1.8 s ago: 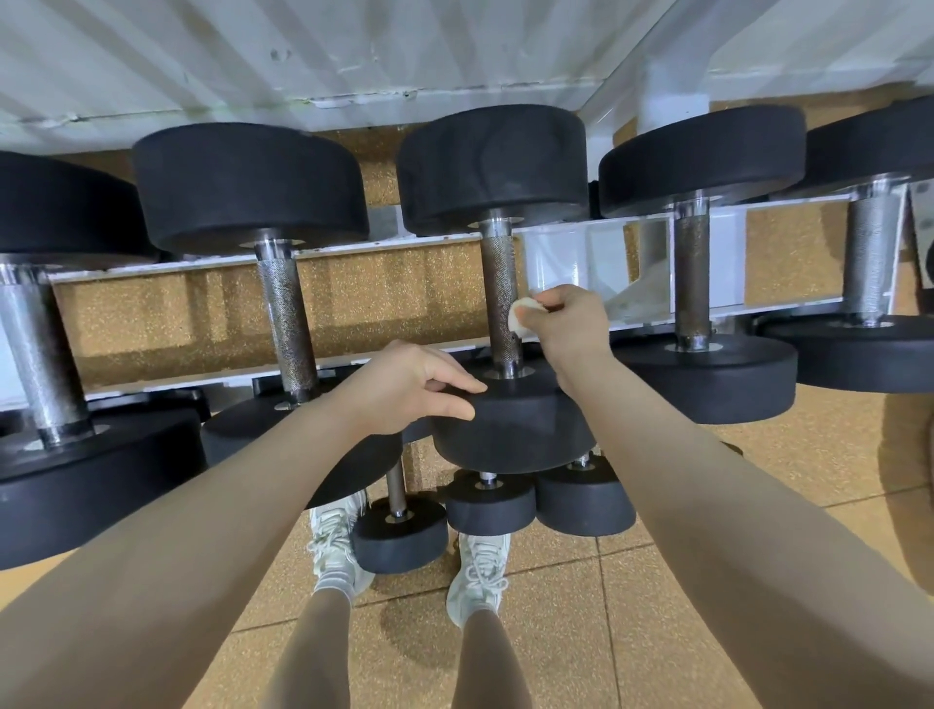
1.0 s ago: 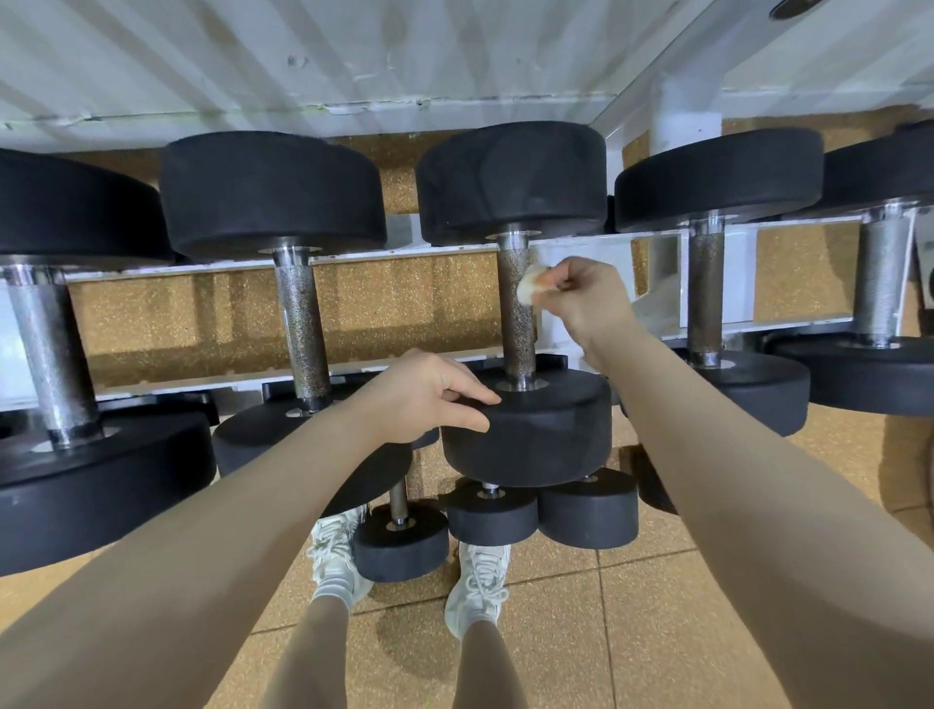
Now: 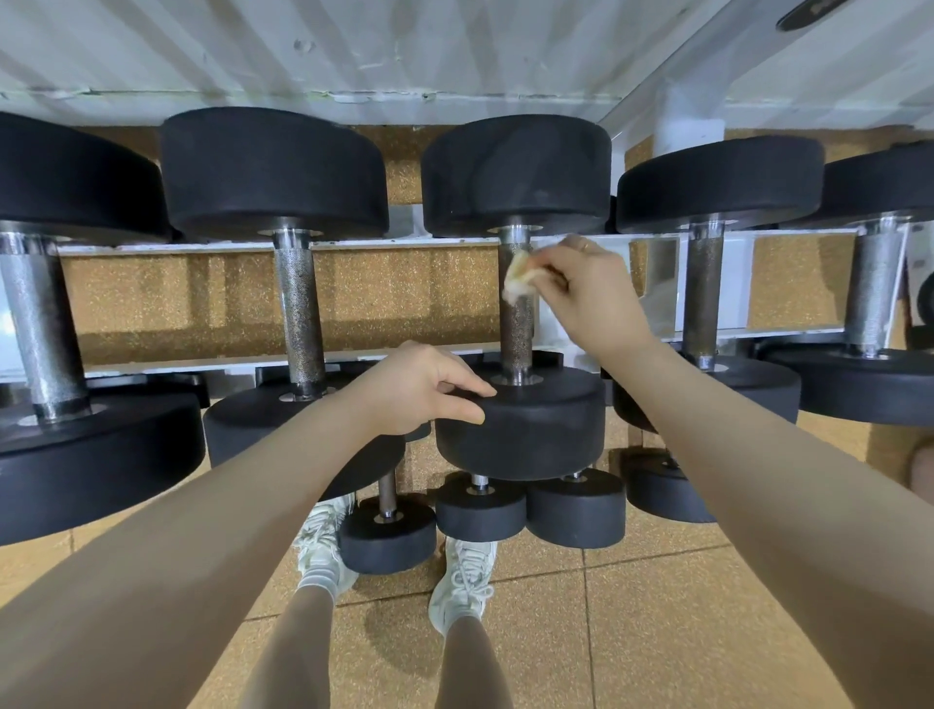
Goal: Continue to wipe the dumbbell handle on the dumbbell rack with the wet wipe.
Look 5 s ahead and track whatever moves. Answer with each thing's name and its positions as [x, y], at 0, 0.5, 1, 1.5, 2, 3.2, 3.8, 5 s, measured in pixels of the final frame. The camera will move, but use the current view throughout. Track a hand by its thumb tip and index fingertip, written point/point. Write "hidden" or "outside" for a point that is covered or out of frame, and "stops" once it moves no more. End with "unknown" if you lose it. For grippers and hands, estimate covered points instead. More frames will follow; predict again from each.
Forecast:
crumpled stained wet wipe: [517, 278] [517, 359] [501, 359] [501, 289] [503, 257] [540, 251] [535, 273] [502, 251]
right hand: [538, 267]/[527, 266] [536, 352]/[509, 353] [516, 368]/[498, 372] [529, 317]/[500, 305] [530, 279]/[499, 266] [546, 268]/[525, 246] [541, 272]/[522, 269] [522, 263]/[510, 252]

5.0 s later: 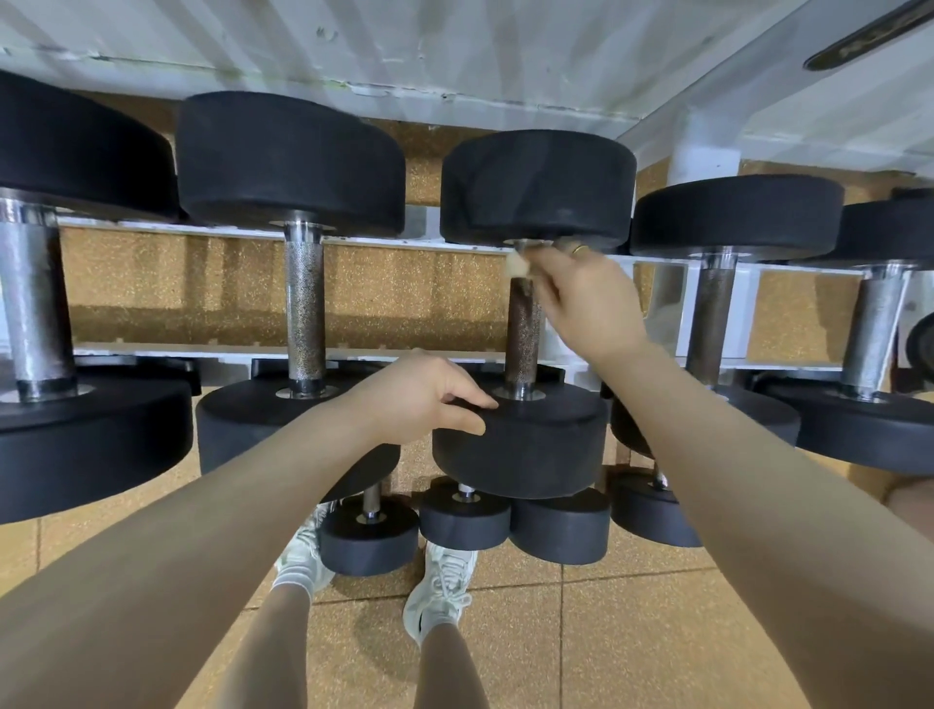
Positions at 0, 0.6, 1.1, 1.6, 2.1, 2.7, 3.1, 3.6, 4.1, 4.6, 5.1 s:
crumpled stained wet wipe: [517, 265] [519, 395] [413, 457] [280, 349] [286, 253] [265, 232] [285, 357] [284, 340] [333, 298] [351, 260] [351, 326]
left hand: [484, 420]/[498, 396] [468, 411]/[492, 361] [189, 535]/[223, 461] [110, 428]/[156, 383] [230, 443]/[247, 389] [224, 435]/[245, 391] stops
right hand: [536, 279]/[524, 265] [540, 387]/[519, 403] [429, 437]/[398, 432] [293, 339]/[290, 323] [303, 282]/[280, 257] [275, 256]/[267, 242] [298, 373]/[281, 377] [275, 357]/[300, 374] [319, 304]/[322, 296] [358, 260]/[353, 255] [346, 323]/[351, 315]

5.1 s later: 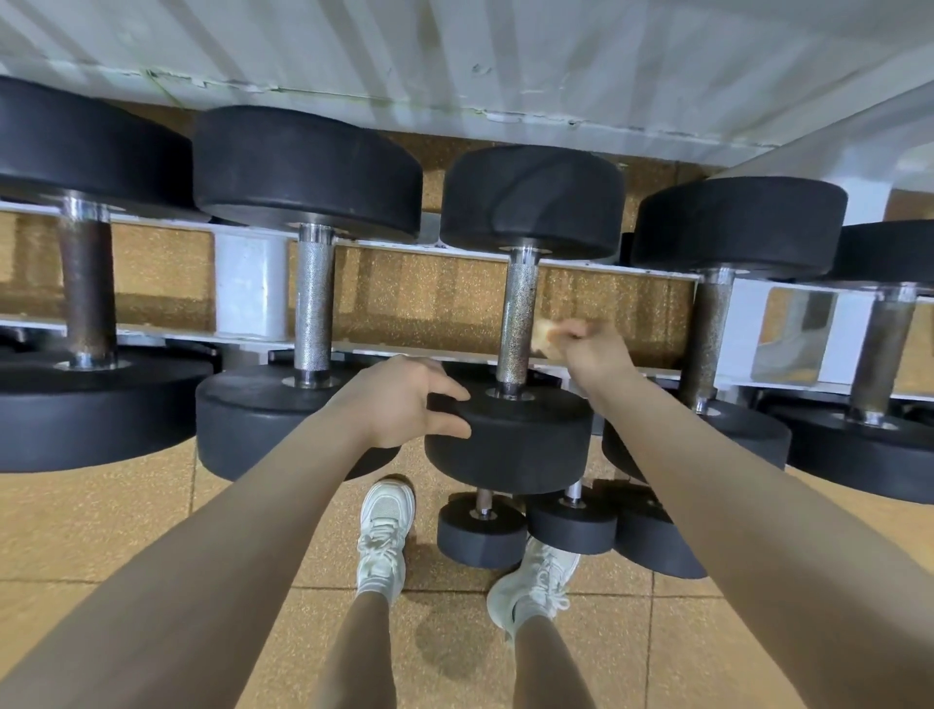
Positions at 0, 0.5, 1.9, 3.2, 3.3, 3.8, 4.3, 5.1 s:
crumpled stained wet wipe: [546, 338] [528, 378] [509, 390] [534, 376] [535, 356] [504, 272] [474, 257] [499, 313]
right hand: [547, 335]/[541, 327] [537, 379]/[533, 392] [514, 385]/[513, 396] [541, 385]/[531, 389] [550, 356]/[535, 357] [517, 303]/[498, 285] [501, 285]/[483, 269] [538, 303]/[504, 291]

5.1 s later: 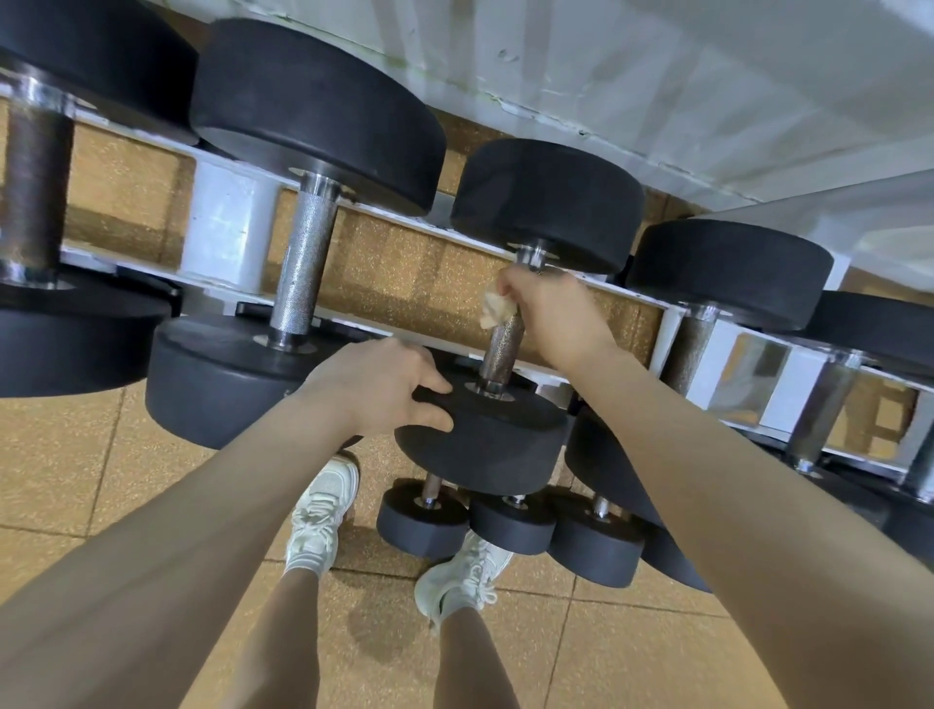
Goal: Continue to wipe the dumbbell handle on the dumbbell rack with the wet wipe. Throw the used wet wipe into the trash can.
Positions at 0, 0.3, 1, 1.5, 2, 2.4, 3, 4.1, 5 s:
crumpled stained wet wipe: [496, 308] [500, 353] [508, 379] [628, 509] outside outside outside outside hidden
left hand: [457, 419]/[455, 384] [454, 418]/[459, 382] [452, 416]/[452, 376] [546, 574]/[549, 437] outside outside outside outside outside
right hand: [537, 306]/[506, 287] [525, 341]/[511, 345] [520, 385]/[515, 386] [648, 523]/[623, 476] outside outside outside outside outside

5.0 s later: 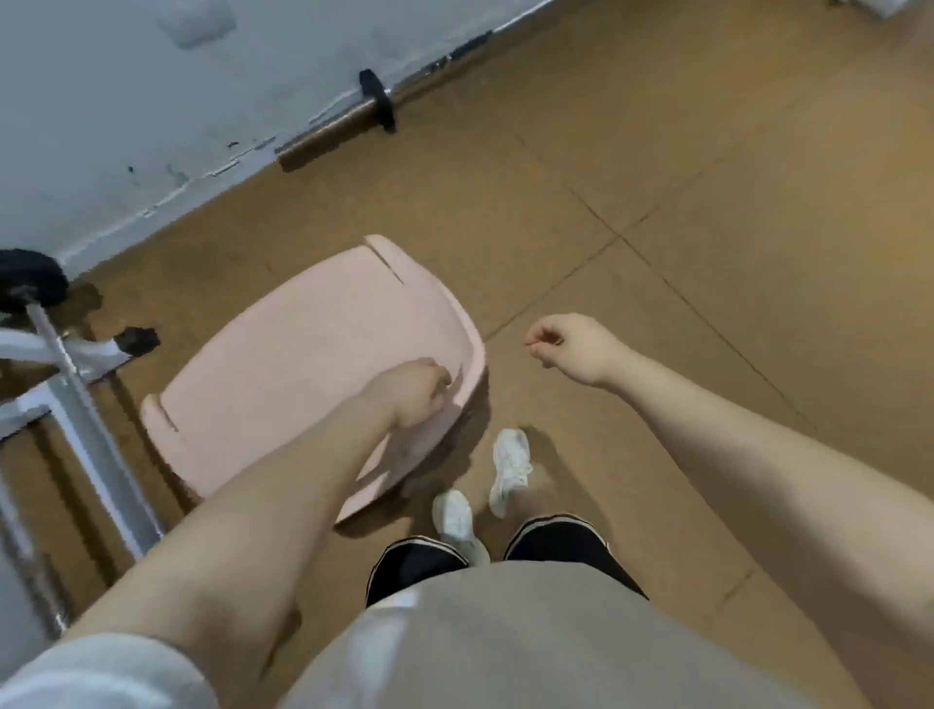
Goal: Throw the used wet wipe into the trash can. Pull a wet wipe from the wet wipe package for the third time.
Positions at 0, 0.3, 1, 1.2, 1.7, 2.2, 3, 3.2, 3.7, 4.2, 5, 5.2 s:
pink trash can swing lid: [306, 373] [368, 368] hidden hidden hidden hidden hidden hidden hidden hidden hidden hidden
left hand: [438, 394]/[444, 379] [621, 420]/[630, 409] outside outside outside outside outside outside outside outside stops
right hand: [532, 345]/[526, 344] [795, 476]/[773, 472] outside outside outside outside outside outside outside outside outside outside

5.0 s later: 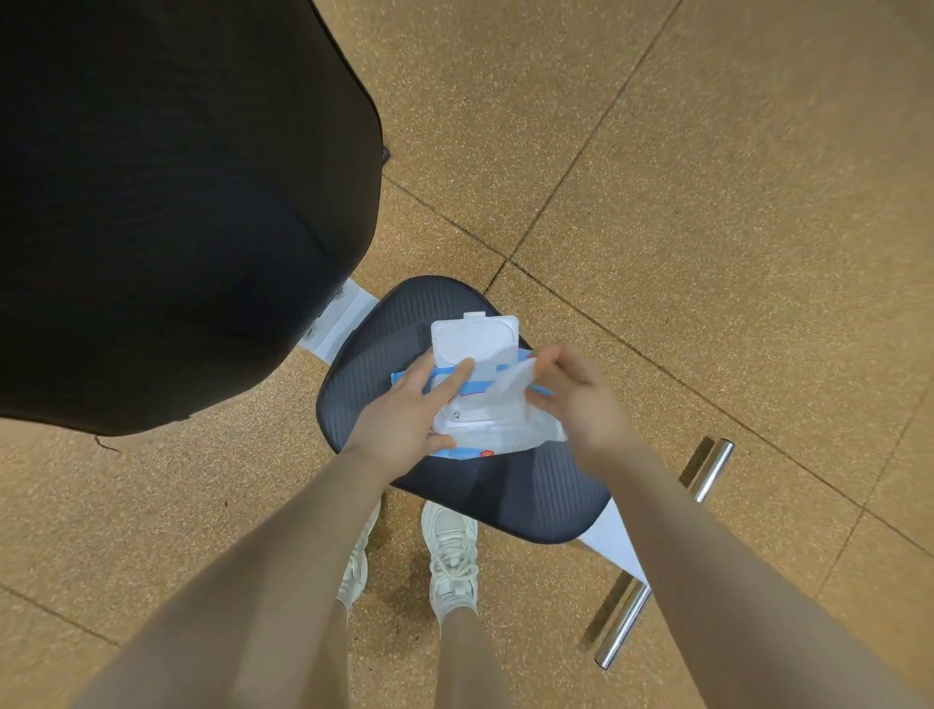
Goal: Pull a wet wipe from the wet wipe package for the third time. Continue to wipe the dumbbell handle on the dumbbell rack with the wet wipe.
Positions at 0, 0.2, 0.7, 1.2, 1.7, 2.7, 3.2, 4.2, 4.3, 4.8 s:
blue and white wet wipe package: [479, 406] [476, 399] [443, 382] [443, 380] [463, 417] [436, 461] [436, 461] hidden hidden hidden
clean white wet wipe: [512, 387] [554, 391] [529, 403] [535, 410] [544, 423] hidden hidden hidden hidden hidden
left hand: [453, 427]/[466, 347] [452, 425]/[460, 346] [452, 473]/[437, 379] [460, 450]/[457, 385] [474, 404]/[482, 390] unknown
right hand: [527, 366]/[531, 377] [586, 350]/[589, 367] [553, 356]/[546, 367] [554, 367]/[551, 380] [579, 400]/[586, 412] unknown

